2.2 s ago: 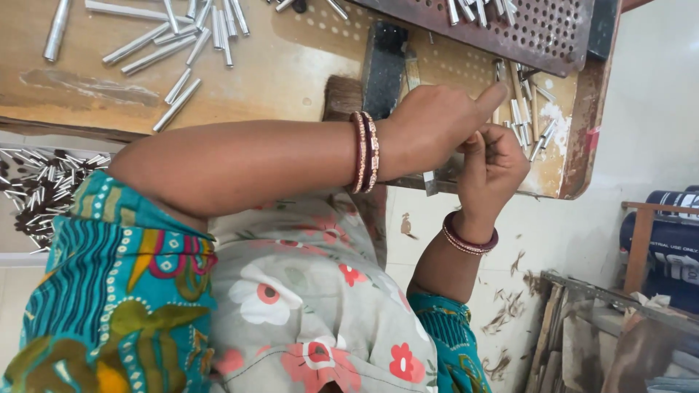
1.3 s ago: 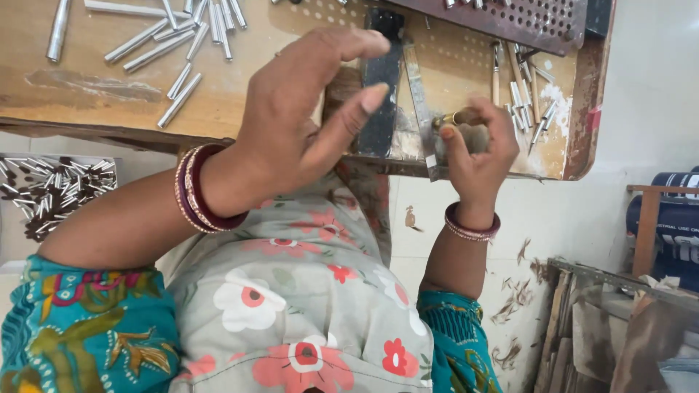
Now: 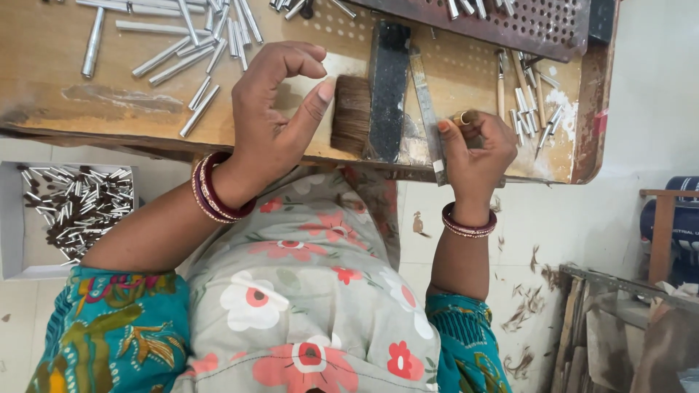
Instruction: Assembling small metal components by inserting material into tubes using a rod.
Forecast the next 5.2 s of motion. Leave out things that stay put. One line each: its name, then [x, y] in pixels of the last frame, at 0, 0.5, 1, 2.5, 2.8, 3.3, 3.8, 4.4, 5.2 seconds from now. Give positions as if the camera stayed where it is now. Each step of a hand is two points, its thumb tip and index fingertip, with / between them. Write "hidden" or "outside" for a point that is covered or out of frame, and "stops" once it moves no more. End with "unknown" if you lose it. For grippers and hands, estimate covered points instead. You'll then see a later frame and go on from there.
silver metal ferrule: hidden hidden hidden hidden hidden [400, 174] [400, 177] [390, 176] [369, 142]
small tuft of brown bristles: hidden hidden [482, 148] [464, 166] [458, 166] [422, 177] [416, 182] [408, 180] [365, 136]
left hand: [329, 83]/[312, 75] [327, 100]/[311, 95] [421, 151]/[421, 113] [238, 36]/[234, 32] [263, 48]/[258, 30] [383, 177]/[391, 162] [375, 178]/[390, 166] [382, 180]/[387, 169] [372, 158]/[375, 149]
right hand: [440, 118]/[463, 121] [462, 120]/[474, 115] [508, 158]/[492, 155] [488, 176]/[490, 162] [472, 174]/[477, 164] [440, 183]/[434, 169] [414, 181]/[430, 169] [421, 195]/[451, 157] [462, 124]/[473, 116]

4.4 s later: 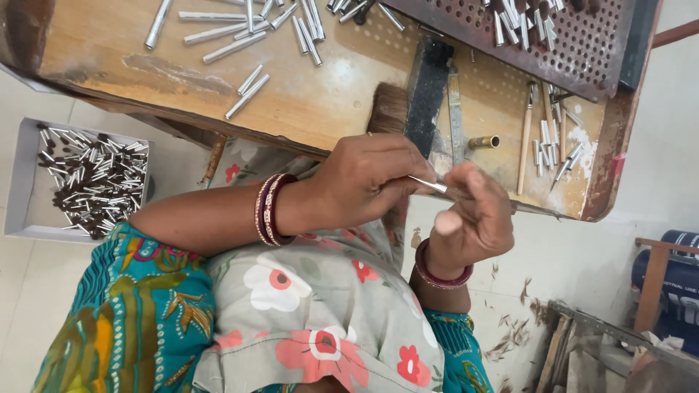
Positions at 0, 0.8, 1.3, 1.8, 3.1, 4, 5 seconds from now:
wooden-handled brush: [525, 140] [525, 140] [464, 182] [438, 178] [527, 129] stops
silver metal ferrule: [428, 184] [410, 150] [403, 112] [408, 126] [431, 205] [479, 211] [446, 204]
small tuft of brown bristles: [446, 190] [406, 144] [395, 101] [401, 112] hidden [486, 205] [455, 188]
left hand: [419, 187]/[428, 177] [411, 165]/[413, 158] [402, 121]/[404, 124] [407, 137]/[403, 143] [425, 175]/[419, 185] [432, 236]/[436, 208] [451, 209]/[436, 211]
right hand: [448, 207]/[479, 175] [491, 145]/[501, 139] [470, 187]/[479, 183] [444, 186]/[452, 184] [425, 217]/[437, 202] [473, 218]/[484, 216] [425, 221]/[449, 223]

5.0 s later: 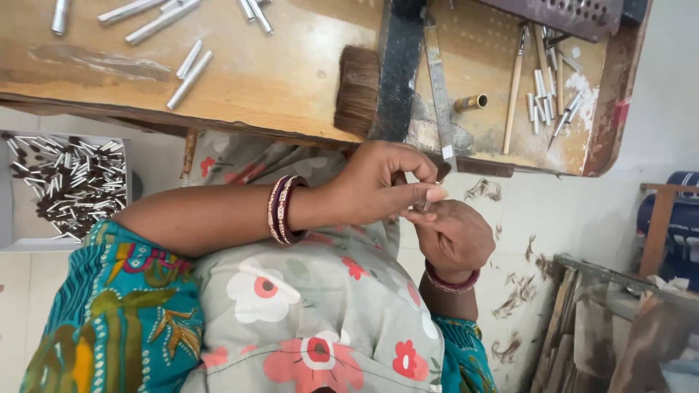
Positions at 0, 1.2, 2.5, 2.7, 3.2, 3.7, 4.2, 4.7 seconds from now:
small tuft of brown bristles: hidden hidden hidden [428, 169] [430, 171] [495, 138] hidden hidden
left hand: [438, 195]/[424, 198] [332, 100]/[298, 24] [412, 161]/[394, 158] [419, 172]/[412, 164] [417, 164]/[415, 167] [403, 225]/[409, 196] [488, 122]/[513, 84] [480, 140]/[540, 58]
right hand: [413, 209]/[438, 209] [373, 151]/[384, 148] [425, 162]/[436, 163] [415, 186]/[432, 153] [395, 188]/[444, 144] [515, 149]/[510, 145] [498, 121]/[497, 122] [456, 150]/[532, 94]

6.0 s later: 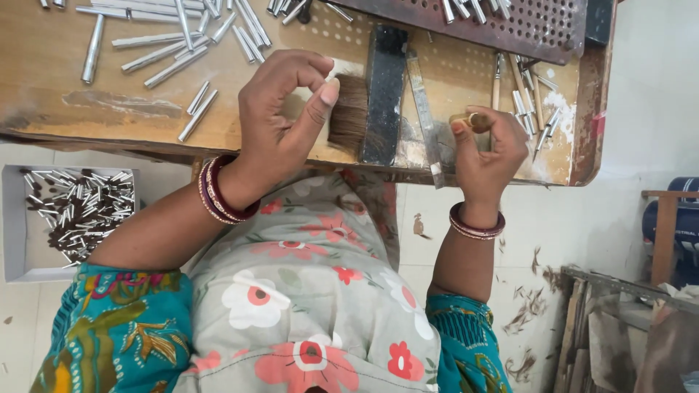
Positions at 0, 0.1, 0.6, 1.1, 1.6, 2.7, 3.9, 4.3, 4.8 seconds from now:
short brass tube: [467, 120] [462, 120] [467, 122] [466, 116] [460, 115] [452, 118] stops
silver metal ferrule: hidden hidden hidden hidden hidden hidden hidden [387, 127] [398, 171]
small tuft of brown bristles: hidden hidden hidden hidden hidden [443, 154] [477, 162] [450, 173] [420, 173]
left hand: [331, 90]/[317, 100] [335, 90]/[318, 106] [334, 93]/[322, 87] [334, 95]/[322, 89] [334, 91]/[323, 86] [434, 160]/[423, 161] [244, 26]/[233, 3] [382, 137]/[397, 121] [384, 176]/[396, 159]
right hand: [444, 123]/[460, 114] [447, 120]/[470, 118] [442, 115]/[466, 114] [439, 114]/[461, 121] [467, 104]/[480, 103] [440, 182]/[449, 153] [491, 171]/[499, 161] [466, 181]/[469, 167] [443, 180]/[439, 165]

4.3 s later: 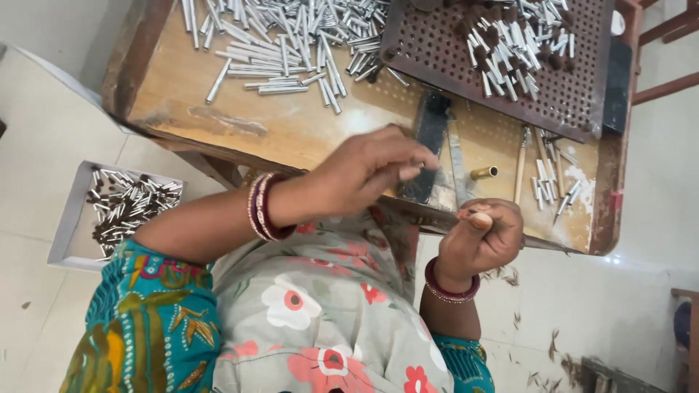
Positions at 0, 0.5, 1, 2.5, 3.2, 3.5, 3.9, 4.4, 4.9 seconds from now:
wooden-handled brush: [520, 172] [520, 172] [520, 172] [520, 172] [515, 168] [437, 209] [429, 204] [513, 165] [513, 165]
silver metal ferrule: [419, 166] [424, 204] [429, 208] [423, 217] [390, 147] [396, 146] [401, 162] [422, 206] [424, 221]
small tuft of brown bristles: [467, 213] [441, 209] [441, 215] [440, 223] [384, 137] [390, 136] [394, 149] [420, 198] [428, 198]
left hand: [415, 174]/[429, 162] [411, 208]/[423, 193] [416, 211]/[423, 199] [419, 222]/[424, 213] [392, 156]/[390, 158] [396, 157]/[397, 158] [402, 174]/[398, 178] [425, 217]/[415, 204] [416, 202]/[417, 206]
right hand: [481, 219]/[484, 211] [462, 217]/[458, 206] [454, 221]/[450, 208] [427, 279]/[469, 215] [515, 187]/[522, 189] [444, 217]/[454, 219] [436, 214]/[446, 215] [428, 226]/[439, 200] [419, 233]/[428, 221]

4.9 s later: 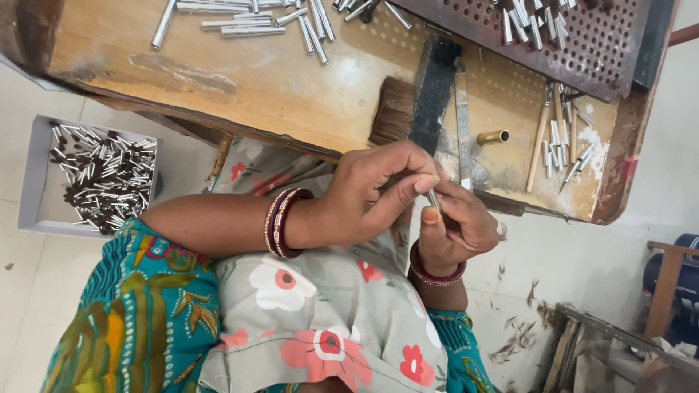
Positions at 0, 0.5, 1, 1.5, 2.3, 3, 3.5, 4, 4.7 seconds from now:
silver metal ferrule: [433, 200] [441, 191] [455, 212] [462, 220] [451, 197] hidden hidden hidden hidden
small tuft of brown bristles: [439, 175] [446, 175] [466, 201] [461, 203] [462, 182] hidden hidden hidden hidden
left hand: [427, 182]/[427, 184] [436, 198]/[426, 193] [440, 218]/[447, 199] [416, 234]/[407, 223] [448, 203]/[443, 205] [381, 156]/[402, 103] [374, 121]/[354, 50] [380, 139]/[378, 125] [427, 165]/[408, 164]
right hand: [425, 212]/[435, 196] [428, 206]/[438, 195] [445, 226]/[464, 220] [464, 225]/[465, 220] [416, 221]/[432, 216] [440, 133]/[459, 120] [400, 151]/[416, 149] [393, 125]/[402, 129] [438, 171]/[449, 172]

